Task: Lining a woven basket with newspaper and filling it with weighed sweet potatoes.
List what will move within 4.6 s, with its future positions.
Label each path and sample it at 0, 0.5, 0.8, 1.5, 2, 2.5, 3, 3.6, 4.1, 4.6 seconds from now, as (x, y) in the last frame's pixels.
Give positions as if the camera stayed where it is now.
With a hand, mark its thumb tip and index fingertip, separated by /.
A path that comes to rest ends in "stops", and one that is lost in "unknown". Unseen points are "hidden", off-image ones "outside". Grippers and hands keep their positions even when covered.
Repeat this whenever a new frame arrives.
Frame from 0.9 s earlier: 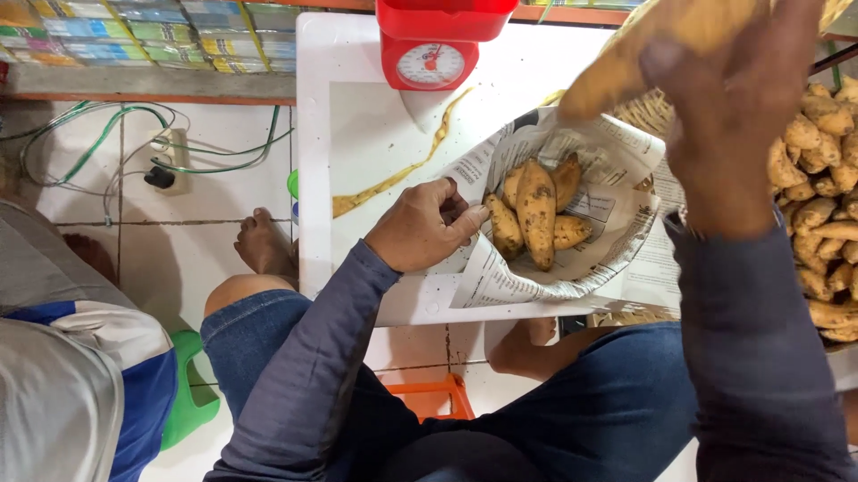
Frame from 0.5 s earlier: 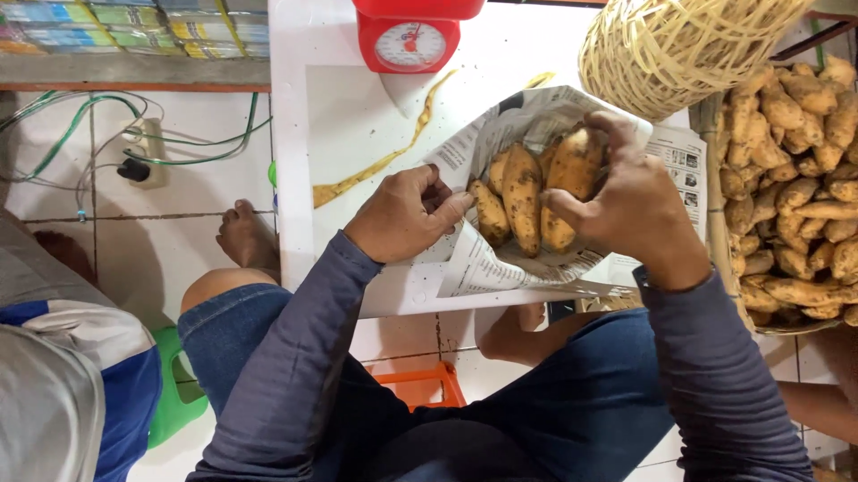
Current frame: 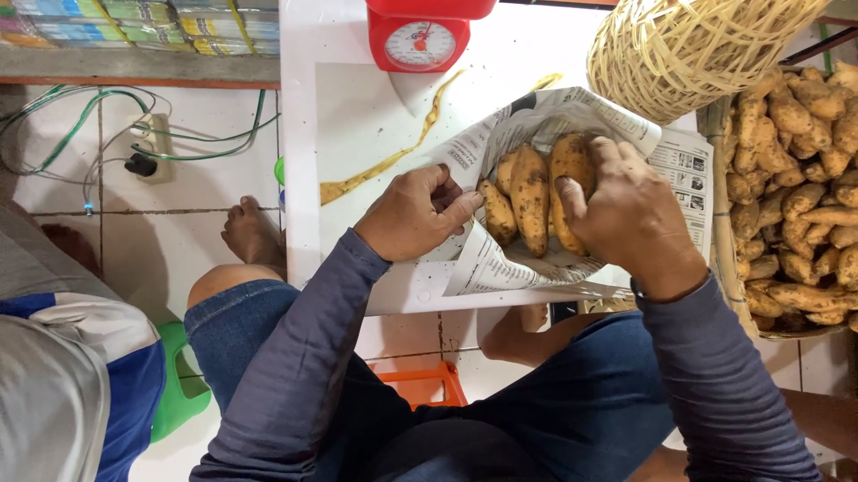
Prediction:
large sweet potato: (572, 187) (570, 198) (564, 208) hidden hidden (565, 202) (565, 202) (565, 202) (565, 198) (561, 183)
right hand: (559, 188)/(577, 151) (505, 183)/(531, 147) (520, 188)/(510, 143) (492, 214)/(498, 192) (499, 223)/(494, 199) (493, 213)/(487, 196) (497, 206)/(515, 197) (499, 191)/(518, 159) (523, 161)/(526, 147) (543, 198)/(573, 142)

